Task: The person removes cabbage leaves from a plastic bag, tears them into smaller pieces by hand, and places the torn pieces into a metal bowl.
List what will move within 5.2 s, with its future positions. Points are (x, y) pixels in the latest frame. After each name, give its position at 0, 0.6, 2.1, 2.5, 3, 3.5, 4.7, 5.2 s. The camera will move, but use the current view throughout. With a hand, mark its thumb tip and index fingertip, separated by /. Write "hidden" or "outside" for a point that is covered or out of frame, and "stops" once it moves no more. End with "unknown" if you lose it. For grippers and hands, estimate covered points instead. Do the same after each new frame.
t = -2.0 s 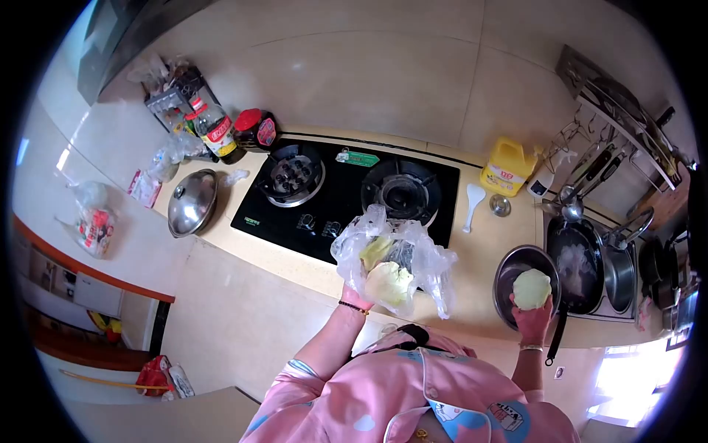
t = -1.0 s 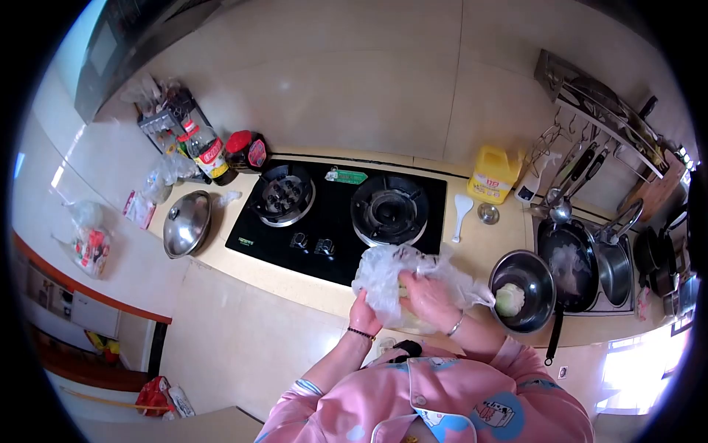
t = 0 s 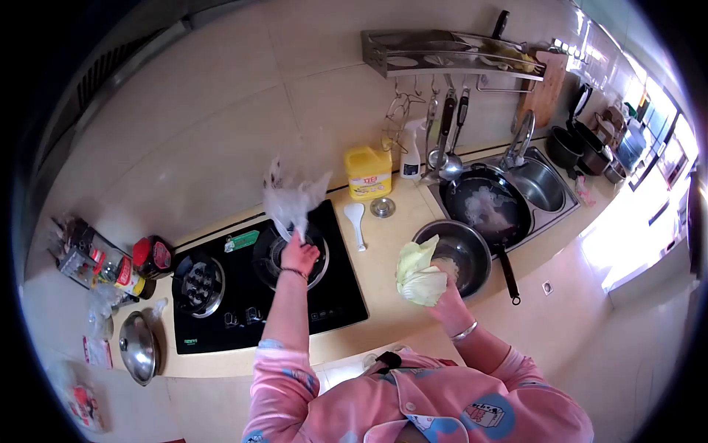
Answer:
translucent plastic bag: (292, 202) (310, 204) stops
pale green outer cabbage leaf: (420, 274) (399, 301) (448, 268) (438, 268) (445, 267) (438, 264) (448, 266) (450, 266)
left hand: (295, 229)/(305, 235) (378, 290)/(384, 272) (451, 274)/(445, 270) (443, 275)/(434, 266) (446, 273)/(440, 264) (440, 269)/(433, 267) (452, 270)/(448, 271) (446, 268)/(442, 266)
right hand: (430, 272)/(421, 263) (391, 294)/(388, 281) (451, 252)/(454, 251) (456, 232)/(453, 239) (454, 268)/(456, 266) (447, 262)/(448, 259) (447, 263)/(447, 257) (453, 236)/(452, 235)

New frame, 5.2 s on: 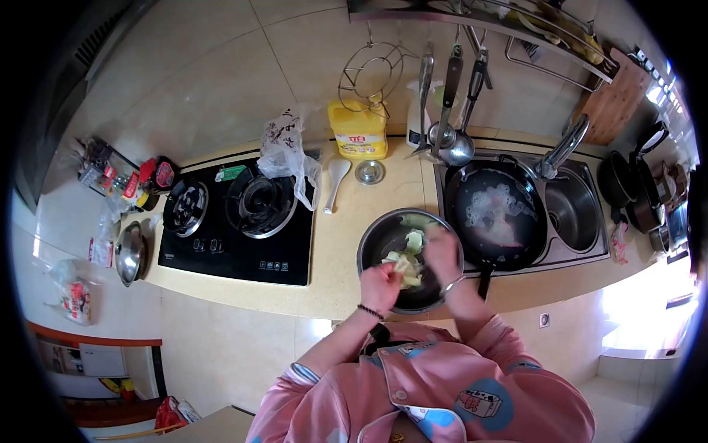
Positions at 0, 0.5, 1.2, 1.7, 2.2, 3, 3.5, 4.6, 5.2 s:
pale green outer cabbage leaf: (403, 269) (392, 270) (400, 264) (372, 254) (389, 280) (393, 295) (399, 295) (411, 245) (409, 272)
left hand: (396, 270)/(394, 265) (386, 267)/(388, 261) (389, 260)/(390, 249) (367, 258)/(370, 251) (387, 284)/(389, 274) (390, 293)/(390, 289) (393, 285)/(394, 278) (388, 263)/(387, 247) (404, 268)/(408, 261)
right hand: (424, 235)/(425, 232) (398, 267)/(395, 256) (409, 248)/(412, 250) (415, 260)/(420, 240) (395, 284)/(397, 277) (397, 296)/(396, 291) (400, 286)/(399, 294) (423, 245)/(418, 236) (421, 270)/(420, 267)

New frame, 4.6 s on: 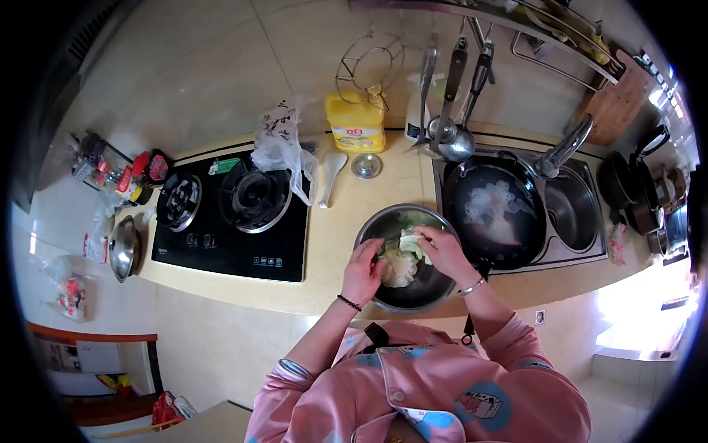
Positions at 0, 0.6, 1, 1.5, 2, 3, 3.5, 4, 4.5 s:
small cabbage head: (397, 269) (397, 269) (397, 269) (397, 269) (392, 270) (387, 270) (387, 273) (385, 273) (381, 260)
pale green outer cabbage leaf: (409, 243) (407, 270) (415, 263) (396, 256) hidden hidden hidden hidden hidden
broad pale cabbage leaf: hidden hidden hidden hidden hidden hidden hidden (408, 247) (430, 237)
left hand: (384, 261)/(384, 244) (401, 266)/(405, 259) (407, 259)/(414, 255) (392, 253)/(398, 250) (372, 253)/(368, 237) (391, 280)/(370, 244) (400, 296)/(367, 244) (378, 276)/(375, 250) (372, 261)/(382, 248)
right hand: (422, 242)/(416, 233) (419, 269)/(419, 265) (430, 251)/(426, 253) (459, 245)/(459, 250) (392, 284)/(398, 252) (409, 284)/(416, 251) (414, 271)/(417, 264) (424, 260)/(428, 254) (443, 249)/(438, 245)

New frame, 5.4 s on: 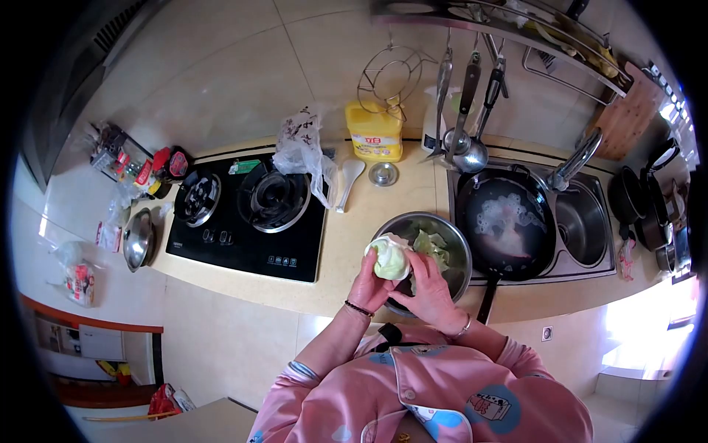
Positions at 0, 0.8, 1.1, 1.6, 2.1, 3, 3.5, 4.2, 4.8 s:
small cabbage head: (388, 258) (397, 267) (394, 265) (391, 260) (391, 267) (397, 261) (397, 260) (399, 269) (398, 282)
left hand: (372, 250)/(395, 243) (384, 255)/(401, 255) (383, 257)/(399, 251) (372, 249)/(392, 243) (368, 247)/(397, 247) (399, 280)/(390, 246) (403, 279)/(391, 249) (400, 286)/(392, 250) (387, 295)/(393, 260)
right hand: (395, 285)/(411, 252) (413, 273)/(417, 255) (410, 281)/(411, 272) (409, 289)/(410, 284) (415, 283)/(423, 270) (413, 274)/(414, 262) (415, 272)/(417, 266) (432, 259)/(432, 255) (419, 252)/(422, 242)

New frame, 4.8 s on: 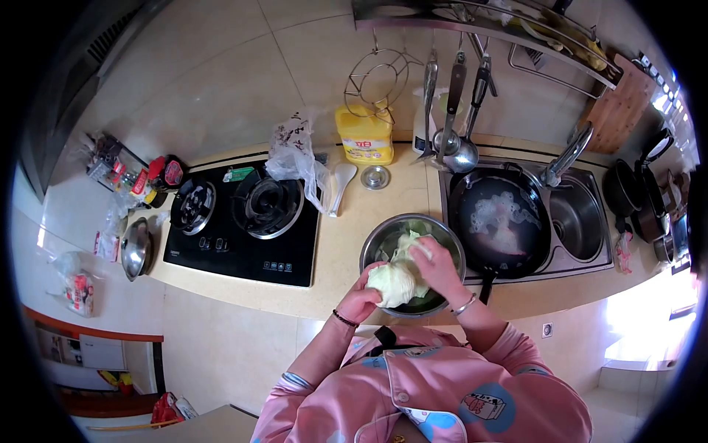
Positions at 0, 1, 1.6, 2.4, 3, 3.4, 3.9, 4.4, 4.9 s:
small cabbage head: (391, 284) (407, 271) (390, 263) (397, 274) (387, 284) (385, 288) (378, 271) (384, 260) (382, 272)
left hand: (380, 296)/(386, 262) (389, 291)/(408, 249) (368, 256)/(378, 246) (395, 295)/(386, 253) (366, 295)/(388, 261) (363, 297)/(386, 266) (355, 284)/(376, 243) (378, 273)/(373, 252) (358, 259)/(373, 250)
right hand: (411, 254)/(413, 244) (414, 247)/(416, 250) (405, 277)/(409, 252) (422, 260)/(423, 255) (412, 258)/(415, 240) (411, 257)/(406, 251) (416, 266)/(416, 259) (407, 271)/(407, 259) (399, 277)/(402, 266)

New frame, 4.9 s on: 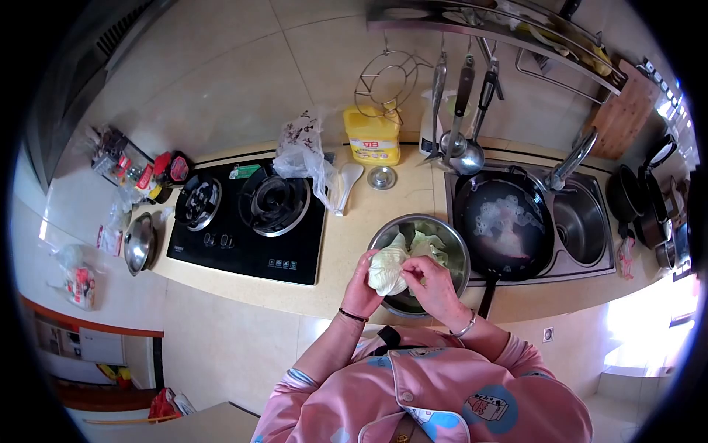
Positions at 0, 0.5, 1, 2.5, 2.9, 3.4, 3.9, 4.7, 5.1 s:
small cabbage head: (388, 270) (391, 265) (384, 258) (391, 259) (391, 268) (390, 276) (404, 271) (398, 273) (383, 279)
left hand: (364, 257)/(380, 249) (375, 263)/(395, 253) (376, 252)/(392, 243) (396, 282)/(382, 244) (390, 289)/(381, 247) (390, 279)/(385, 254) (383, 257)/(399, 254) (386, 270)/(386, 260) (393, 285)/(380, 262)
right hand: (405, 276)/(409, 265) (401, 286)/(401, 279) (400, 299)/(404, 289) (407, 279)/(407, 269) (430, 250)/(430, 245) (415, 262)/(412, 243) (419, 264)/(414, 252) (415, 246)/(413, 243) (442, 244)/(440, 226)

